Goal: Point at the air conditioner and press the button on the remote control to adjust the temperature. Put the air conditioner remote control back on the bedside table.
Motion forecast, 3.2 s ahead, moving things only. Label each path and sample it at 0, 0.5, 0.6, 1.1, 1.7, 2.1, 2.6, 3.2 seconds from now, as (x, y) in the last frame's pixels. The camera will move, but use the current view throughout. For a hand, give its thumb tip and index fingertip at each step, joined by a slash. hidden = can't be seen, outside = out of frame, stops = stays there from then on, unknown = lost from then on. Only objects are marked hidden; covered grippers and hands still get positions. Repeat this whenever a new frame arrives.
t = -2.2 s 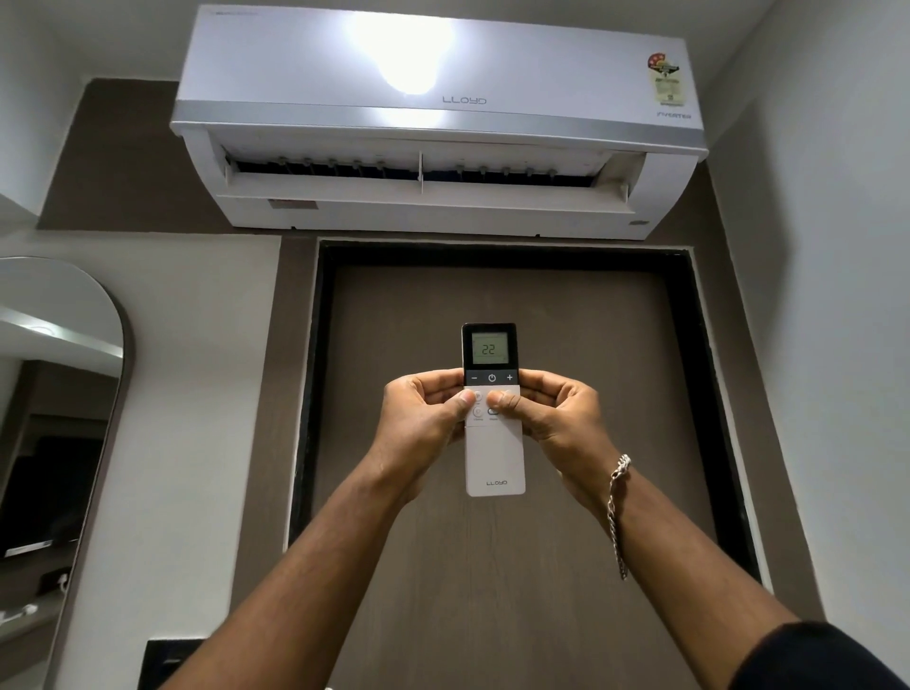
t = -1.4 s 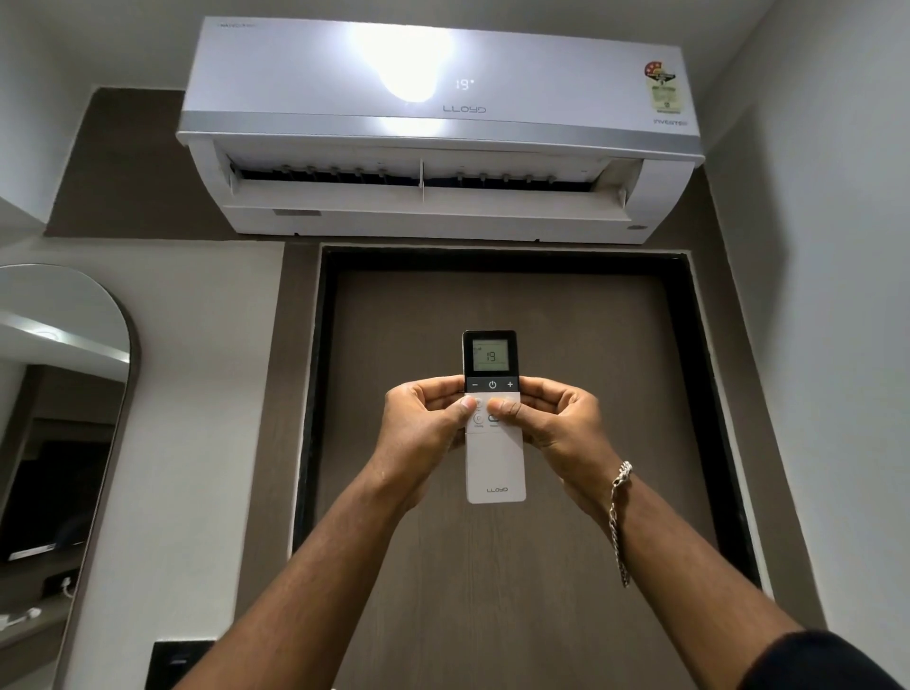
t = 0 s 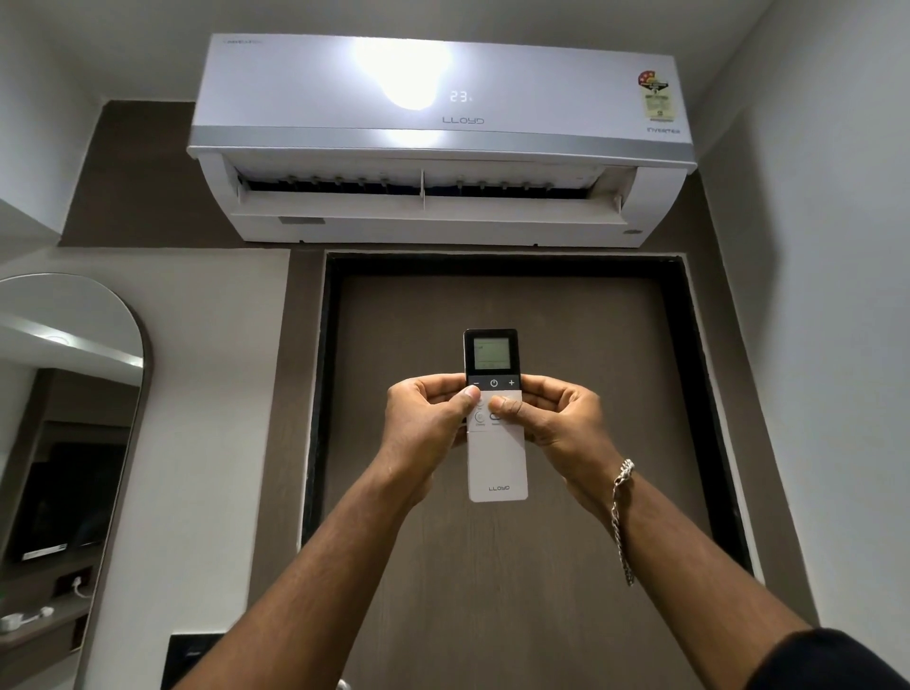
white air conditioner remote with black display: (495, 415) (494, 416) (496, 415) (502, 409) (532, 471) outside hidden hidden
left hand: (475, 387)/(471, 378) (475, 384)/(471, 381) (477, 382)/(471, 377) (482, 377)/(477, 373) (518, 454)/(513, 445) outside unknown
right hand: (497, 406)/(505, 378) (504, 395)/(504, 381) (502, 397)/(504, 378) (503, 396)/(510, 368) (538, 468)/(540, 444) outside unknown

